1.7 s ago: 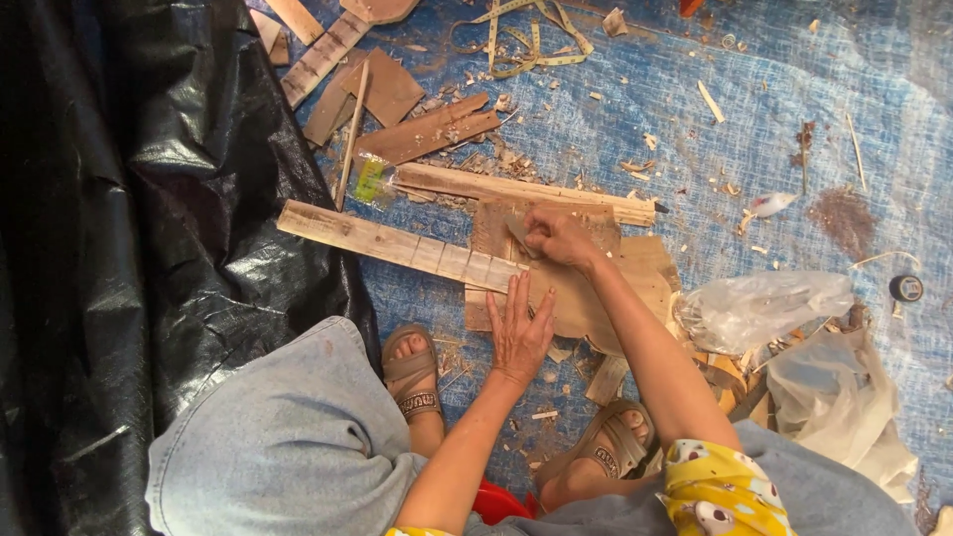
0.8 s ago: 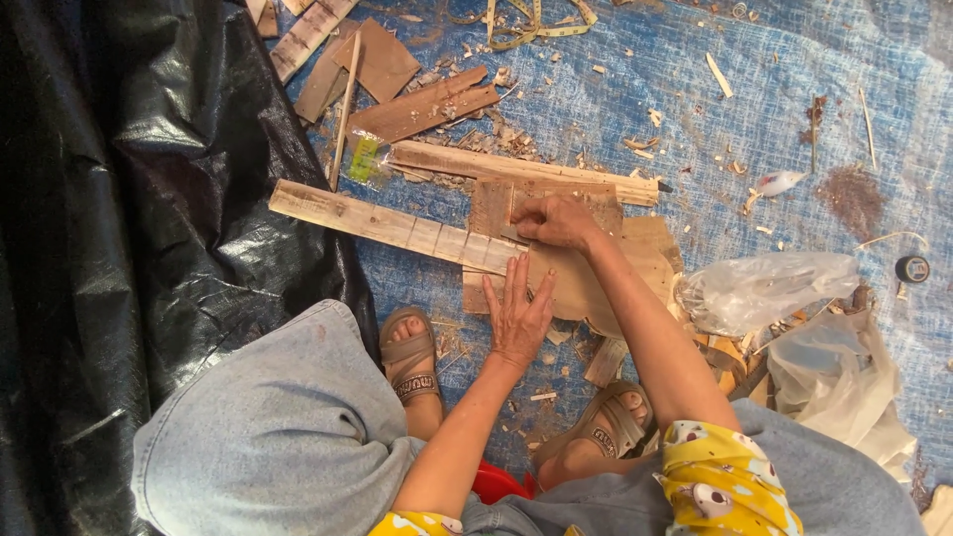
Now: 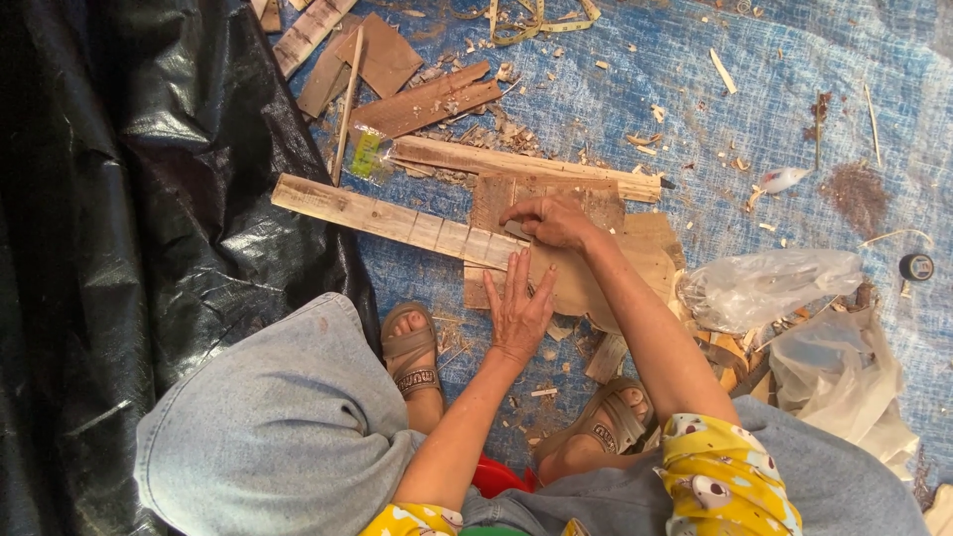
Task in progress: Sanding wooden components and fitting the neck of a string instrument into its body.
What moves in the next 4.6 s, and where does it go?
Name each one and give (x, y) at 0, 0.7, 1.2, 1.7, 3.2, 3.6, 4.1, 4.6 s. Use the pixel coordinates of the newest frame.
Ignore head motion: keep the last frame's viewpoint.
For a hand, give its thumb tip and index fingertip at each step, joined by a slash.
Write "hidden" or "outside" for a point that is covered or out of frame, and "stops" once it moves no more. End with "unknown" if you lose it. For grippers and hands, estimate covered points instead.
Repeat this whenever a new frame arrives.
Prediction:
small brown sandpaper strip: (517, 229) hidden hidden hidden hidden hidden (561, 255) (535, 274)
left hand: (546, 292)/(554, 267) (546, 291)/(553, 268) (547, 293)/(554, 271) (434, 250)/(402, 232) (504, 232)/(509, 231) (470, 198)/(476, 194) (545, 257)/(549, 249) (536, 281)/(528, 278)
right hand: (522, 229)/(501, 221) (518, 223)/(514, 222) (582, 295)/(590, 211) (587, 323)/(592, 243) (586, 303)/(606, 228) (674, 268)/(691, 242) (572, 259)/(571, 254) (542, 280)/(544, 287)

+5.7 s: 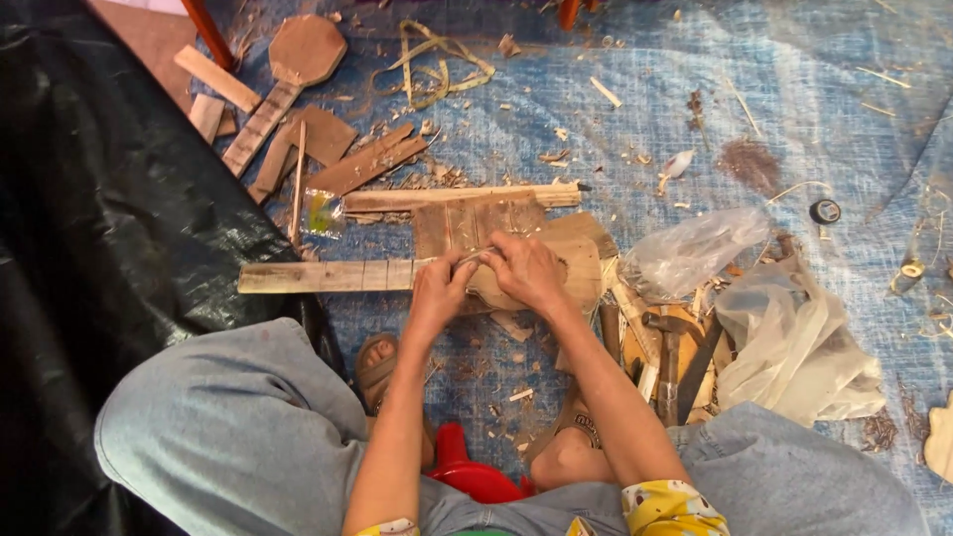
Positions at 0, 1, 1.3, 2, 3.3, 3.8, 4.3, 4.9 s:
small brown sandpaper strip: (479, 255) (506, 213) (494, 292) (456, 358) stops
left hand: (473, 265)/(473, 267) (392, 236)/(398, 227) (333, 261)/(327, 254) (393, 300)/(392, 299) (381, 272)/(342, 287) stops
right hand: (486, 257)/(488, 255) (514, 222)/(520, 232) (487, 298)/(485, 299) (458, 361)/(469, 348) (568, 263)/(597, 226) stops

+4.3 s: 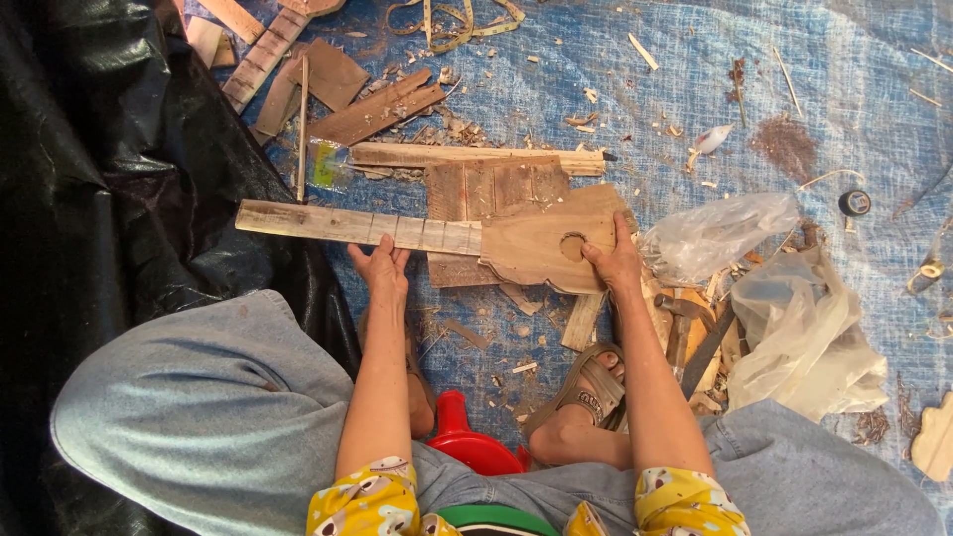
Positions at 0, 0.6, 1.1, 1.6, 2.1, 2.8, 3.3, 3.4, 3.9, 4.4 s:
small brown sandpaper strip: (465, 332) (465, 332) (465, 332) (452, 333) (440, 334) (445, 334) (486, 324) (485, 324) (486, 321) (489, 309)
left hand: (383, 234)/(344, 238) (383, 237)/(343, 244) (381, 232)/(350, 238) (463, 309)/(441, 307) (455, 332)/(433, 315) (455, 328)/(443, 308) (487, 322)/(482, 316) (477, 317)/(474, 315) (462, 311)/(464, 308) (470, 301)/(472, 300)
right hand: (580, 246)/(613, 211) (580, 245)/(613, 210) (579, 245)/(612, 211) (577, 244)/(609, 212) (571, 245)/(603, 212) (608, 298)/(601, 305) (491, 322)/(492, 329) (495, 327)/(491, 333) (498, 317)/(496, 319) (504, 309)/(501, 308)

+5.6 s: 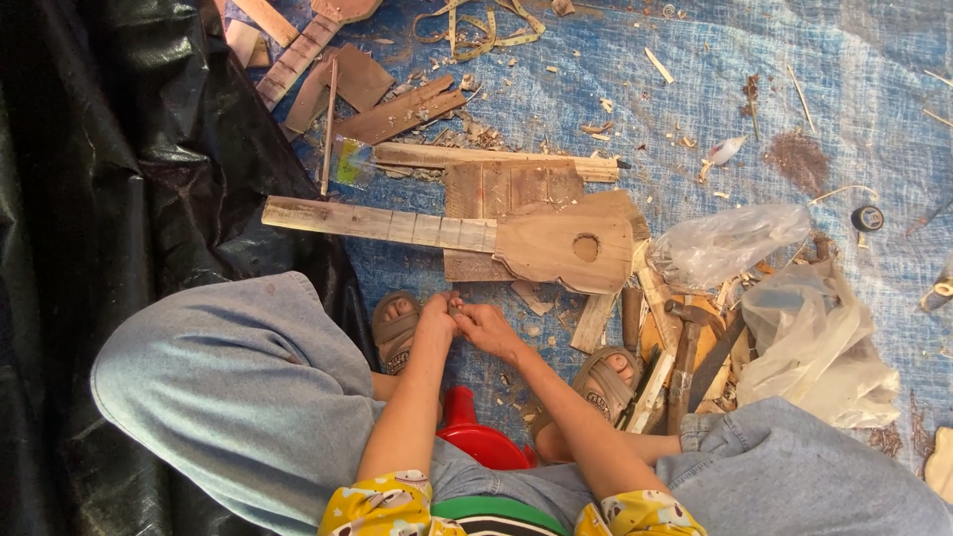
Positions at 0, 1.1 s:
small brown sandpaper strip: (454, 307) (496, 320)
left hand: (445, 293)/(457, 290) (488, 322)/(489, 319)
right hand: (454, 316)/(461, 332) (500, 325)/(507, 324)

